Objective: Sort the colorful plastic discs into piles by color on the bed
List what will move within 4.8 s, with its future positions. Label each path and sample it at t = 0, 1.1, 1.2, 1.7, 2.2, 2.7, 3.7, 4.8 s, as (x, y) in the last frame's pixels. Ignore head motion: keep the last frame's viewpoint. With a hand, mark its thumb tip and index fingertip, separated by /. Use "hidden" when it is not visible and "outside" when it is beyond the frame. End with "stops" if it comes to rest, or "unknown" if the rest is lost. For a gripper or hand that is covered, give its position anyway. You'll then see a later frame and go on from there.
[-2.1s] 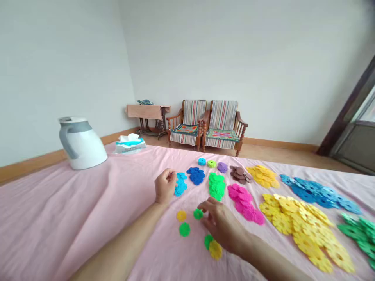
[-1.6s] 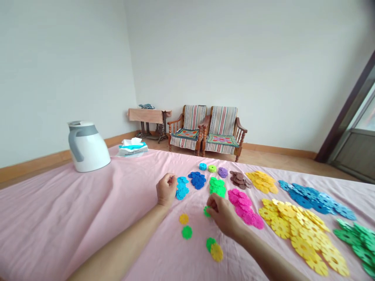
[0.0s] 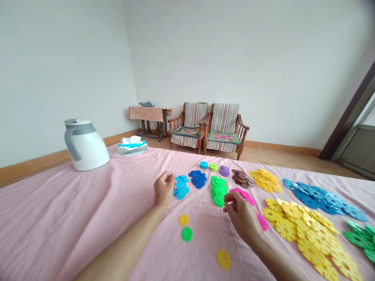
small green disc: (186, 233) (195, 227) (204, 213) (217, 202) hidden hidden hidden hidden
small yellow disc: (223, 258) (223, 258) (223, 258) (223, 258) (223, 255) (188, 219) hidden hidden
left hand: (175, 175)/(176, 178) (176, 175)/(176, 178) (176, 175)/(176, 178) (176, 175)/(176, 178) (176, 175)/(176, 178) (176, 175)/(176, 178) (177, 175)/(177, 178) (196, 197)/(199, 199)
right hand: (226, 204)/(224, 202) (200, 229)/(197, 224) (208, 214)/(206, 212) (223, 204)/(220, 206) (227, 267)/(221, 256) (186, 226)/(183, 215) (275, 179)/(274, 179) (241, 225)/(236, 231)

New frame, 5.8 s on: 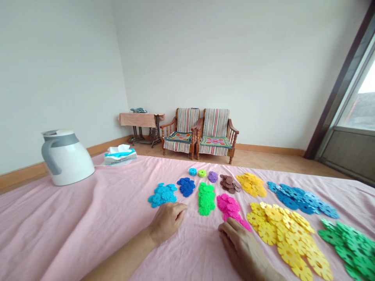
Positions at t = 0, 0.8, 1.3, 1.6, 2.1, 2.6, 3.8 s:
pile of small light blue discs: (163, 194) (170, 194) (167, 195) (172, 192) (180, 195) (192, 206) (201, 211)
pile of small dark blue discs: (186, 186) (186, 186) (186, 186) (186, 186) (200, 187) (204, 188) (204, 188)
pile of small bright green discs: (206, 198) (206, 198) (206, 198) (206, 198) (210, 198) (212, 207) (214, 204)
pile of large yellow discs: (285, 233) (285, 233) (285, 233) (285, 233) (285, 233) (277, 233) (267, 233)
pile of large green discs: (352, 246) (352, 246) (352, 246) (352, 246) (352, 246) (352, 246) (356, 258)
right hand: (223, 231)/(220, 241) (222, 230)/(222, 241) (222, 230)/(220, 240) (223, 232)/(222, 242) (225, 228)/(223, 238) (273, 207)/(282, 207) (336, 218)/(365, 217)

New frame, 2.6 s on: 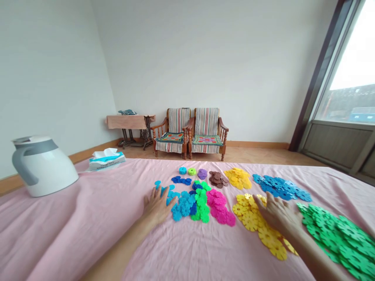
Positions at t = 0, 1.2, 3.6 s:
pile of small light blue discs: (182, 205) (190, 208) (192, 212)
pile of large yellow discs: (260, 221) (241, 221) (241, 221)
pile of large green discs: (341, 237) (325, 235) (285, 221)
left hand: (175, 198)/(170, 188) (200, 221)/(195, 196) (200, 222)/(196, 199)
right hand: (256, 197)/(265, 197) (309, 202)/(332, 198) (291, 225)/(281, 203)

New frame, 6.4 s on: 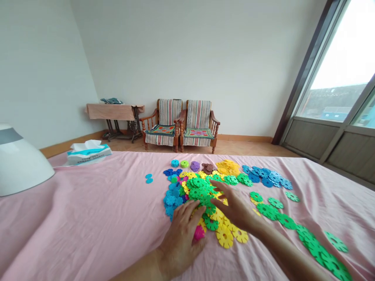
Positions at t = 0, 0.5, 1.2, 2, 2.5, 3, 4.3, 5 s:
pile of large yellow discs: (224, 223) (232, 218) stops
large green disc: (292, 197) (292, 197) (292, 197) (288, 194) (294, 197) (309, 195) hidden hidden
left hand: (202, 239)/(207, 209) (216, 259)/(228, 238) (215, 255)/(226, 234) (217, 246)/(229, 234) (298, 240)/(293, 225) (344, 277)/(310, 233) (203, 204)/(205, 200) (213, 234)/(218, 228)
right hand: (215, 200)/(211, 185) (260, 209)/(260, 196) (248, 191)/(245, 187) (289, 196)/(286, 196) (291, 198)/(290, 196) (299, 196)/(298, 197) (280, 230)/(259, 213) (244, 176)/(244, 176)

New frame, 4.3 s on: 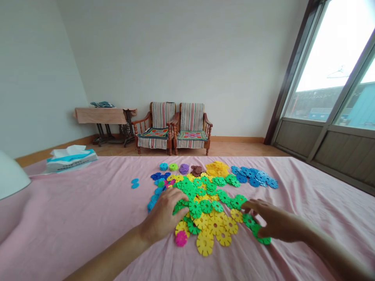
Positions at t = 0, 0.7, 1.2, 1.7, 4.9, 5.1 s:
pile of large green discs: (196, 199) (187, 195) stops
pile of large blue discs: (254, 176) (254, 176) (251, 181) (248, 185) hidden hidden
left hand: (186, 209)/(188, 204) (193, 240)/(200, 233) (194, 237)/(196, 234) (199, 245)/(196, 236) (194, 245)/(196, 237) (194, 246)/(198, 237)
right hand: (262, 231)/(243, 214) (229, 178)/(230, 178) unknown

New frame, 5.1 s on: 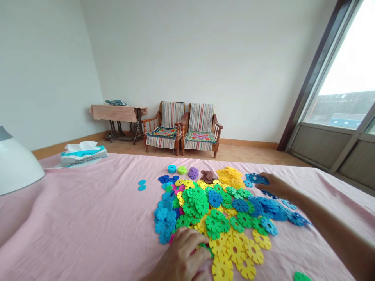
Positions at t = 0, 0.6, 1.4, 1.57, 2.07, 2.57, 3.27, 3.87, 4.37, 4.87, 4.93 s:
pile of large blue discs: hidden (252, 207) (237, 207) (229, 206) (214, 205) (211, 204) (211, 204) (201, 205) (205, 204) stops
large green disc: (302, 277) (302, 277) (302, 277) (302, 277) (302, 277) (302, 277) (302, 277) (302, 280) outside (271, 248) (250, 234)
left hand: (209, 271)/(213, 260) (207, 270)/(213, 261) (207, 272)/(213, 261) (209, 272)/(212, 261) (198, 264)/(210, 230) (198, 260)/(209, 227) (200, 262)/(209, 230) (201, 262)/(207, 227) (182, 224)/(194, 207) (188, 226)/(191, 203) (188, 227)/(191, 203)

